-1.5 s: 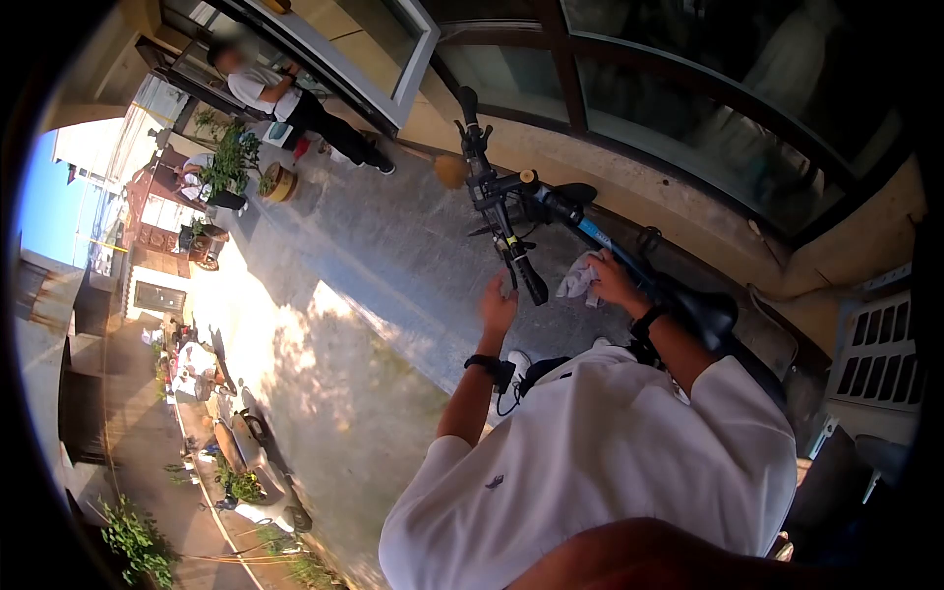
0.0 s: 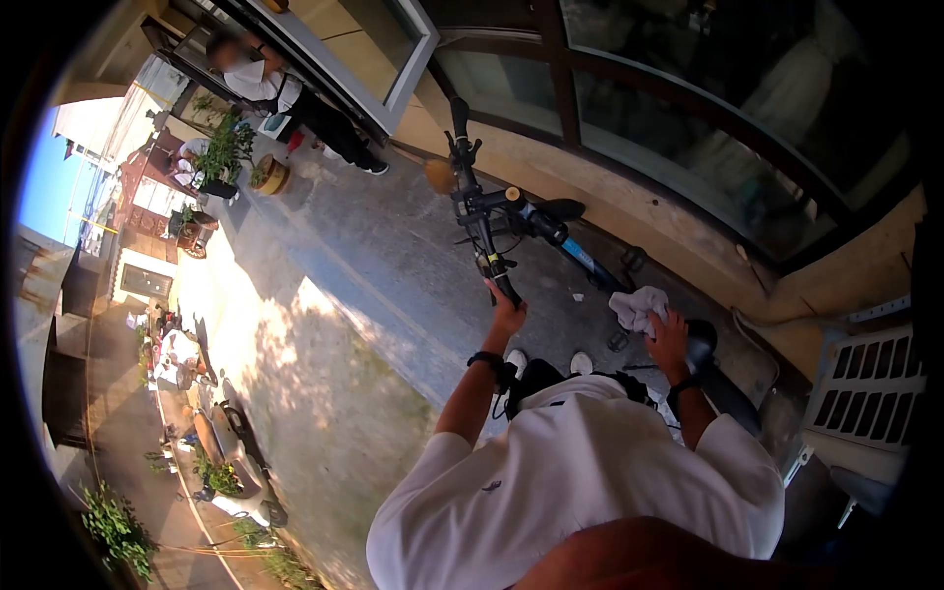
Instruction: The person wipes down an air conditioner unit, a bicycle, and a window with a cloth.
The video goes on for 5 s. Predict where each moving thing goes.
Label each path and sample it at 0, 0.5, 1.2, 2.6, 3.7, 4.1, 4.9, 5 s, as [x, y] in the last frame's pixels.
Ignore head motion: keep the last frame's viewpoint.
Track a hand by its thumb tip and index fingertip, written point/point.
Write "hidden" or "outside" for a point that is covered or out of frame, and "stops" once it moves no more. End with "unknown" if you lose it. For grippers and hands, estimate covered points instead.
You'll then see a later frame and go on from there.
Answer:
light grey cloth: [637, 308] [665, 306] [695, 387] [439, 181] [442, 144] [441, 121] [449, 106] [452, 107]
left hand: [523, 304]/[483, 282] [525, 303]/[482, 282] [518, 306]/[486, 279] [511, 290]/[487, 245] [479, 188]/[463, 180] [482, 186]/[469, 180] stops
right hand: [648, 337]/[649, 313] [663, 333]/[676, 312] [700, 369]/[710, 372] [456, 178]/[442, 167] [449, 145]/[449, 134] [449, 123]/[452, 103] [458, 110]/[467, 97] [460, 111]/[468, 95]

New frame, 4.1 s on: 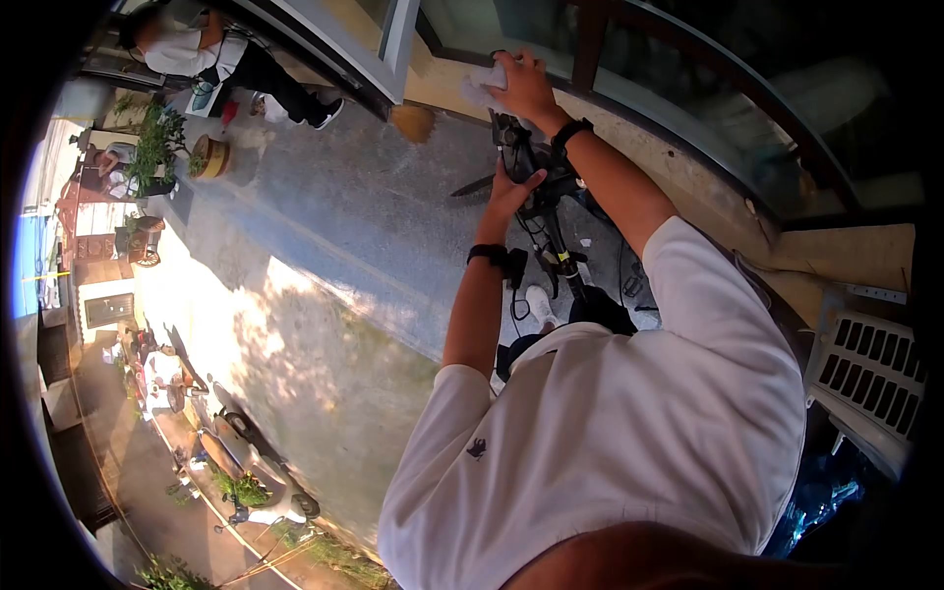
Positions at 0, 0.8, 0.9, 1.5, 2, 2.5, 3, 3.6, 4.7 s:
light grey cloth: [482, 86] [482, 62] [483, 63] [494, 70] [543, 130] [531, 235] [487, 106] [481, 95] [489, 111]
left hand: [544, 173]/[511, 156] [545, 174]/[503, 156] [545, 177]/[503, 158] [546, 178]/[498, 158] [547, 178]/[502, 156] [521, 244]/[541, 204] [445, 96]/[446, 85] [469, 87]/[474, 82] [495, 119]/[501, 117]
right hand: [494, 89]/[498, 62] [497, 69]/[507, 51] [497, 69]/[505, 48] [509, 82]/[514, 53] [559, 142]/[572, 117] [529, 236]/[548, 213] [581, 307]/[592, 293] [563, 336]/[563, 338] [561, 183]/[570, 199]

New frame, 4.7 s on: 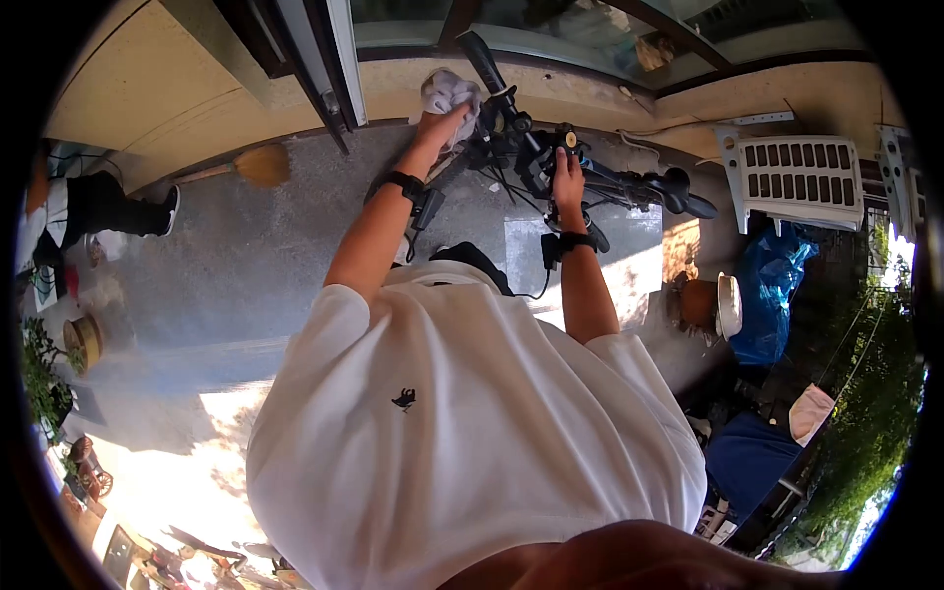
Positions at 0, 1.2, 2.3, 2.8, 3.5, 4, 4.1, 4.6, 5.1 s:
light grey cloth: [450, 100] [454, 132] [476, 110] [475, 126] [448, 74] [444, 108] [448, 106] [428, 103] [457, 118]
left hand: [470, 106]/[458, 103] [458, 137]/[457, 119] [479, 145]/[494, 118] [486, 118]/[473, 102] [444, 116]/[461, 85] [456, 102]/[457, 94] [458, 95]/[456, 88] [437, 98]/[431, 88] [457, 99]/[466, 95]
right hand: [562, 149]/[560, 159] [566, 163]/[563, 163] [567, 166]/[563, 167] [570, 164]/[567, 165] [566, 167]/[561, 170] [568, 168]/[563, 170] [566, 168]/[562, 169] [571, 169]/[568, 173] [701, 429]/[702, 387]

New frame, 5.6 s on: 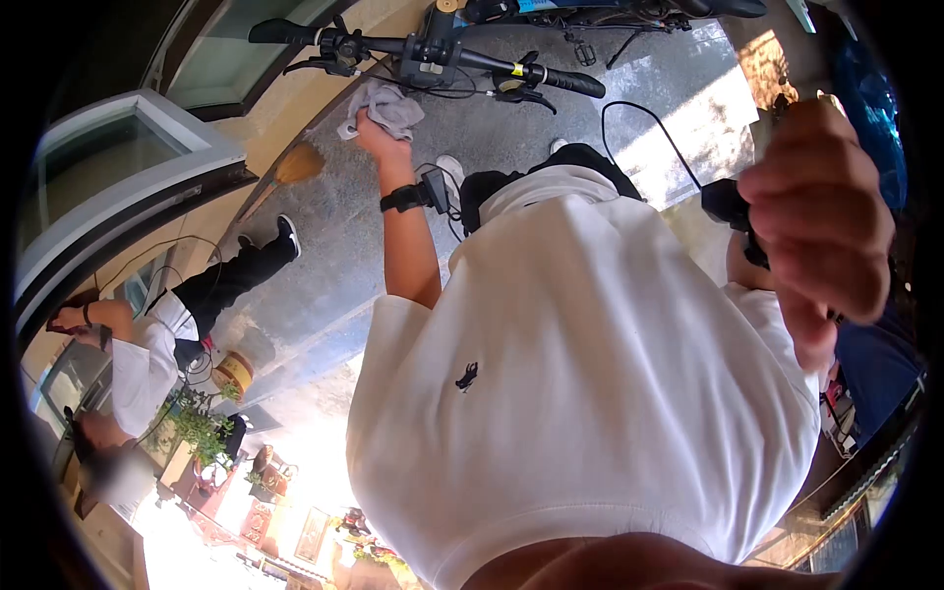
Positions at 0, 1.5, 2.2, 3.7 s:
light grey cloth: [383, 109] [521, 126] [555, 129] [562, 97]
left hand: [362, 107]/[370, 92] [492, 112]/[508, 103] [523, 116]/[545, 116] [573, 121]/[540, 115]
right hand: [780, 301]/[761, 269] [535, 102]/[520, 52] [576, 143]/[543, 124] [568, 81]/[562, 54]

